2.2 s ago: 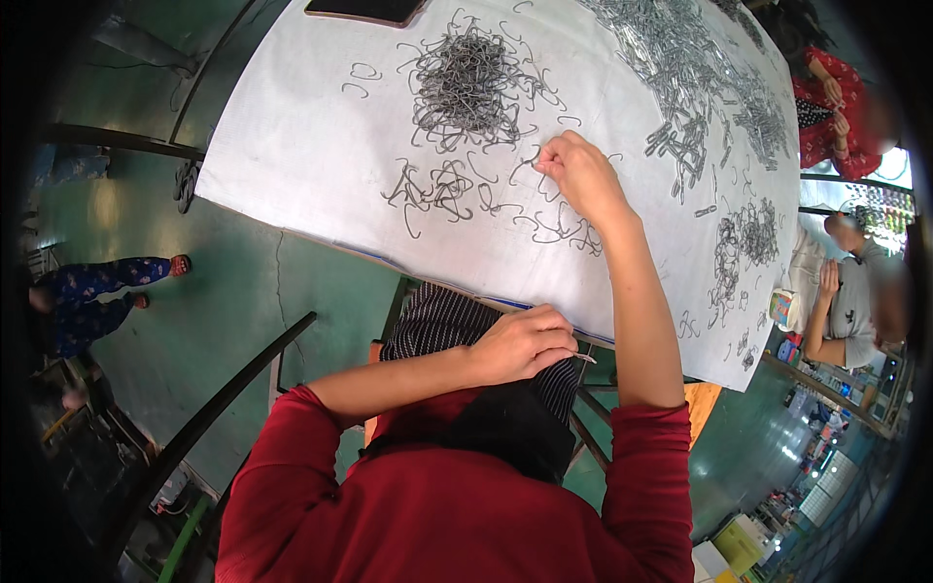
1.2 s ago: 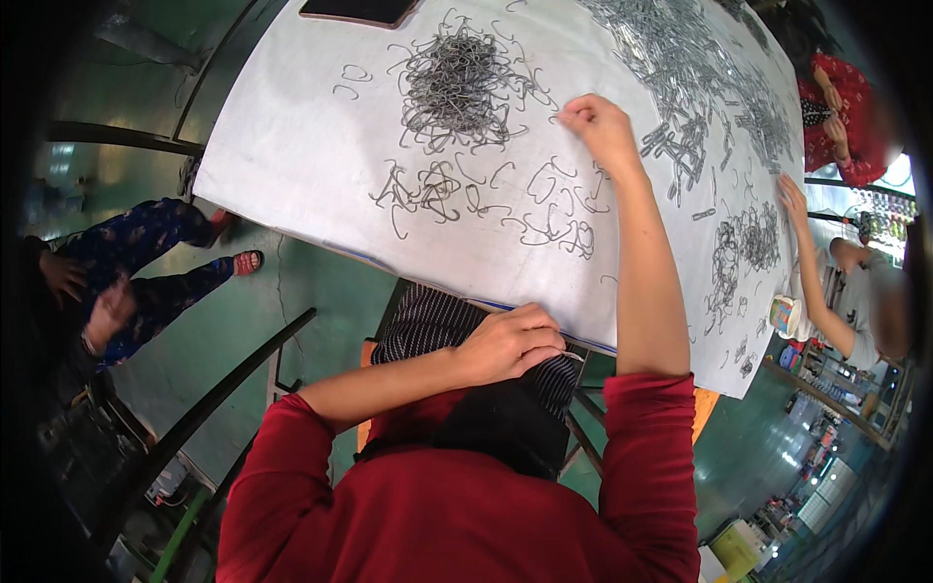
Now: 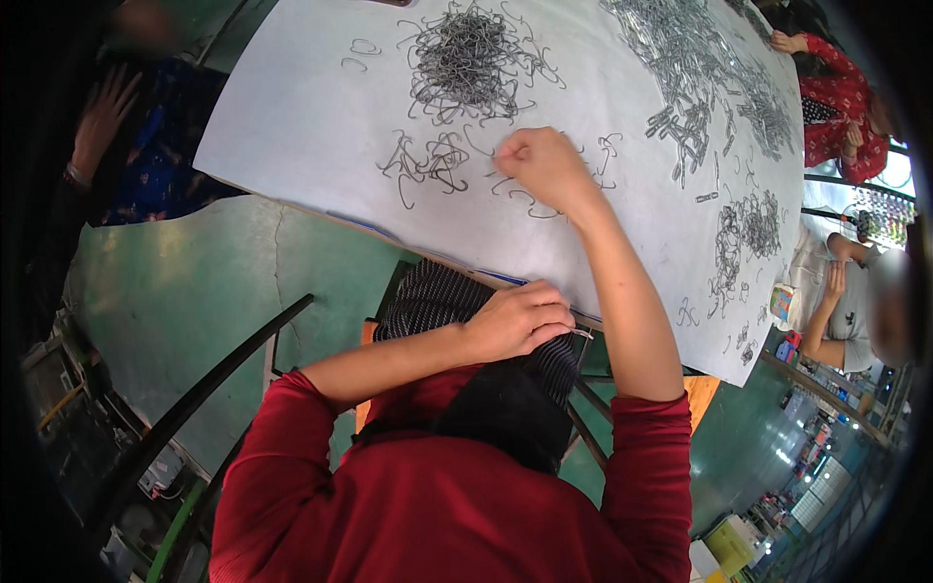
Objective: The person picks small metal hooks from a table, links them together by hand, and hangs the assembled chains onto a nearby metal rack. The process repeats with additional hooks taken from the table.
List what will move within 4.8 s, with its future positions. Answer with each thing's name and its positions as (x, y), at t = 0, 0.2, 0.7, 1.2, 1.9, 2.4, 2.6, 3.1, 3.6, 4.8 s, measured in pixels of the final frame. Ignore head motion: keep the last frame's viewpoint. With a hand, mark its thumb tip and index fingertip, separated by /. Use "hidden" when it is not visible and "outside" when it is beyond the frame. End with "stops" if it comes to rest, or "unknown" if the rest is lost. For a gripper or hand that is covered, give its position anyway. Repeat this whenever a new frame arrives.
small bunch of wire hooks: (493, 154) (563, 150) (625, 191) (519, 190) (615, 132) (630, 162) (691, 242) (659, 275) (660, 289) (660, 289)
right hand: (505, 164)/(511, 162) (561, 159)/(567, 155) (616, 168)/(616, 164) (528, 193)/(530, 190) (613, 131)/(615, 129) (632, 163)/(628, 164) (695, 227)/(686, 223) (648, 269)/(652, 260) (591, 200)/(595, 198) (618, 236)/(620, 232)

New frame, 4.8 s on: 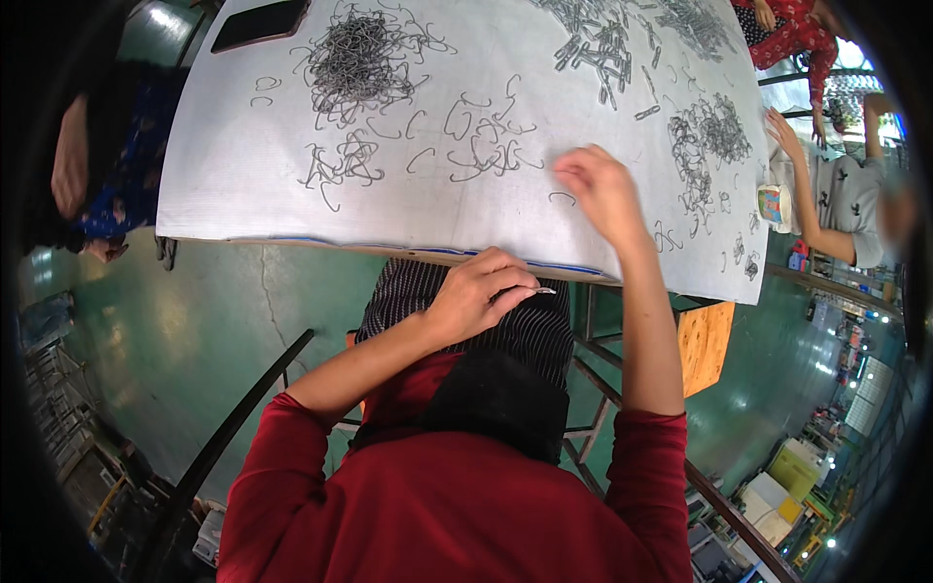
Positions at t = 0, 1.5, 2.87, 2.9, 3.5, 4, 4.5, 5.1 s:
chain of metal links and hooks: (545, 290) (558, 293) (643, 344) (643, 343) (613, 332) (602, 323) (582, 323) (604, 316)
flat slotted metal link: hidden hidden (552, 44) (563, 46) (644, 309) (611, 322) (586, 323) (610, 316)
curved wire hook: hidden hidden hidden hidden hidden hidden (525, 150) (655, 268)
left hand: (532, 296)/(531, 286) (540, 299)/(541, 290) (533, 59)/(531, 48) (545, 72)/(544, 60) (623, 321)/(628, 308) (592, 329)/(603, 317) (564, 325)/(573, 315) (590, 320)/(598, 313)
right hand: (561, 177)/(562, 173) (531, 192)/(531, 186) (659, 359)/(667, 356) (656, 356)/(664, 354) (617, 330)/(624, 328) (617, 305)/(622, 296) (528, 152)/(538, 152) (659, 259)/(669, 246)

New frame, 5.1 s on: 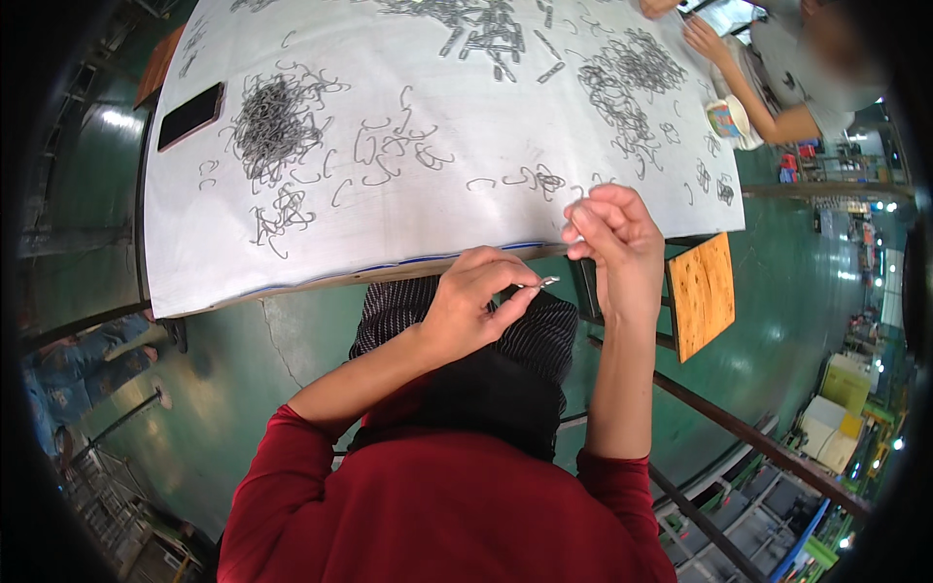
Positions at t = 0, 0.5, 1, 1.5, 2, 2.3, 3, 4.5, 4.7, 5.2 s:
chain of metal links and hooks: (542, 283) (578, 292) (595, 302) (697, 337) (746, 546) (709, 547) outside hidden hidden hidden
flat slotted metal link: (548, 281) (584, 289) (601, 300) hidden hidden hidden hidden hidden hidden hidden
curved wire hook: (574, 219) (623, 305) (623, 329) (720, 316) (745, 555) outside hidden hidden hidden hidden
left hand: (531, 291)/(533, 282) (563, 298)/(568, 289) (579, 307)/(585, 301) (601, 260)/(617, 241) (561, 241)/(593, 247) (554, 226)/(594, 238) (550, 224)/(582, 235) (627, 303)/(643, 317) (635, 435)/(642, 449) (603, 519)/(623, 516)
right hand: (573, 208)/(584, 191) (620, 324)/(625, 306) (625, 330)/(626, 319) (721, 338)/(721, 329) unknown

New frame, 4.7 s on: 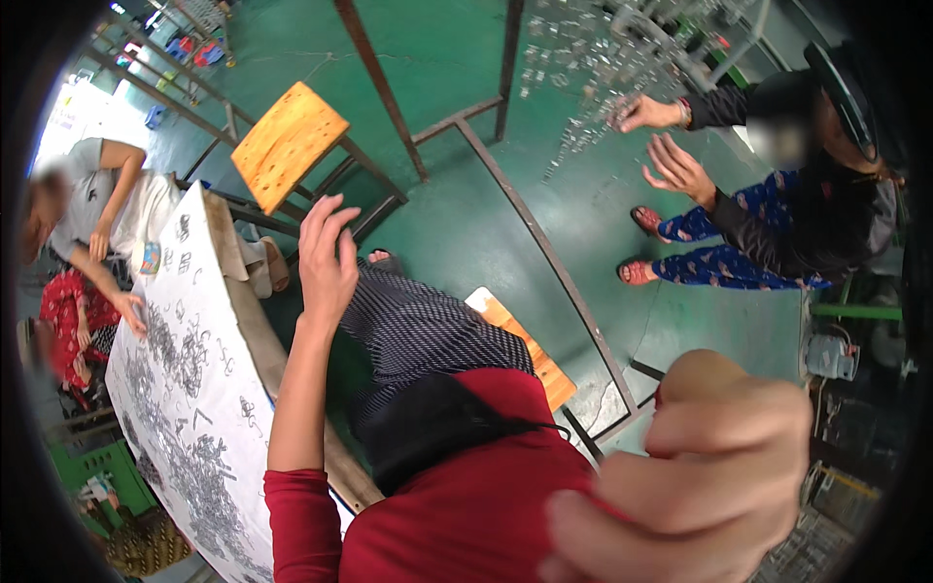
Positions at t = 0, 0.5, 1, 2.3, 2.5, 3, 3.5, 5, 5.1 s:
short metal link chain: hidden (530, 165) (538, 165) (533, 164) (535, 175) (539, 175) (531, 181) (560, 170) (556, 182)
left hand: (343, 235)/(352, 214) (496, 156)/(481, 124) (527, 158)/(522, 134) (518, 150)/(522, 148) (515, 152)/(520, 144) (525, 163)/(519, 140) (533, 160)/(530, 155) (519, 195)/(518, 172) (521, 193)/(520, 178)
right hand: (515, 516)/(468, 558) (531, 170)/(527, 166) (541, 176)/(544, 165) (538, 159)/(539, 161) (544, 160)/(544, 161) (546, 174)/(548, 174) (536, 180)/(540, 180) (564, 171)/(569, 171) (560, 184)/(563, 183)

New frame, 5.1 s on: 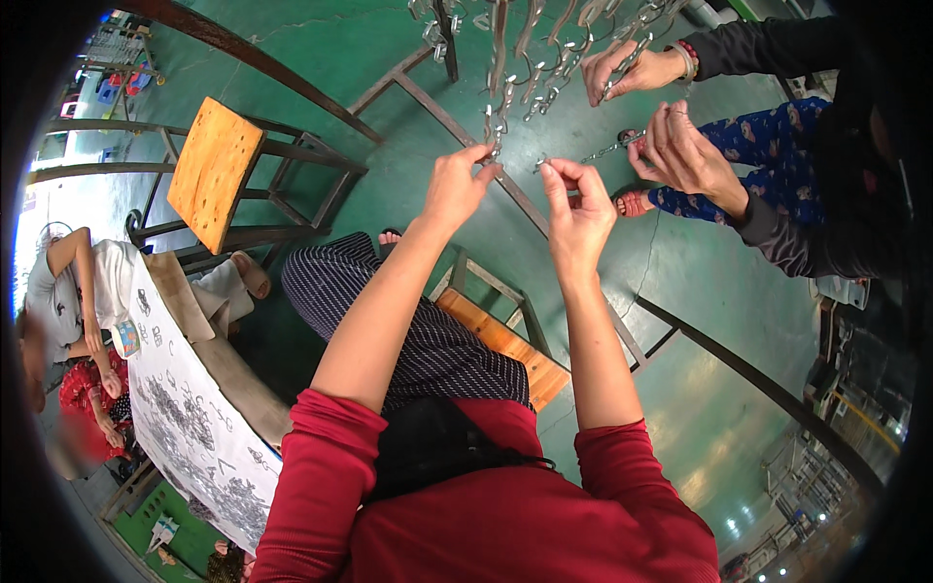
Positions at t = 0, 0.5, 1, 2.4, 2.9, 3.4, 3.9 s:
short metal link chain: (539, 165) (497, 179) (496, 180) (516, 183) (502, 206) (526, 177) (543, 191)
left hand: (497, 168)/(494, 146) (497, 166)/(495, 160) (495, 172)/(493, 165) (488, 181)/(485, 165) (492, 191)/(490, 154) (477, 160)/(466, 110) (490, 196)/(474, 142)
right hand: (545, 168)/(550, 165) (502, 184)/(508, 182) (496, 187)/(504, 184) (520, 185)/(526, 185) (508, 208)/(513, 207) (534, 184)/(542, 180) (554, 197)/(563, 191)

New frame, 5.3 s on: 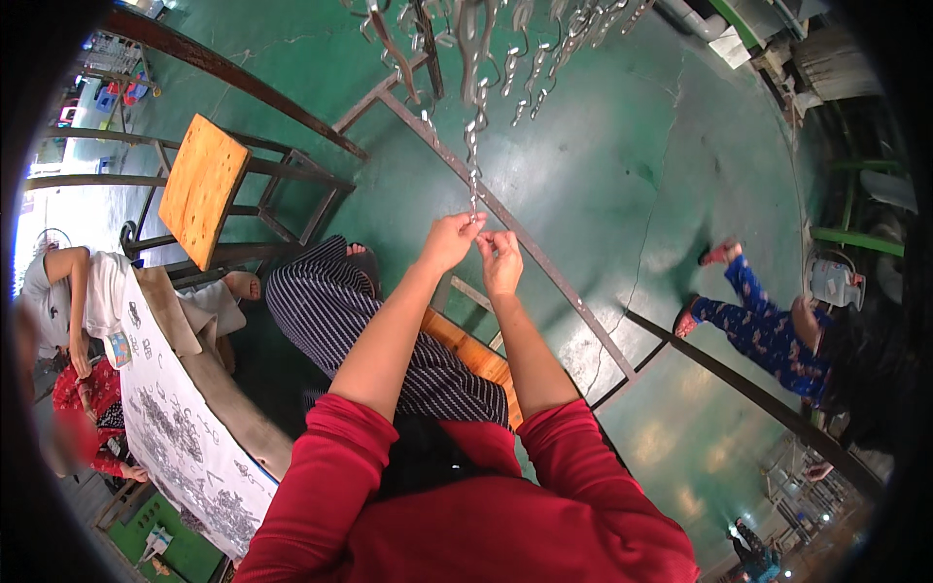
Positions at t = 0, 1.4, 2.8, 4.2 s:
left hand: (476, 226)/(479, 218) (426, 164)/(411, 117) (381, 292)/(378, 272) (356, 312)/(358, 298)
right hand: (478, 241)/(484, 238) (484, 138)/(499, 123) unknown

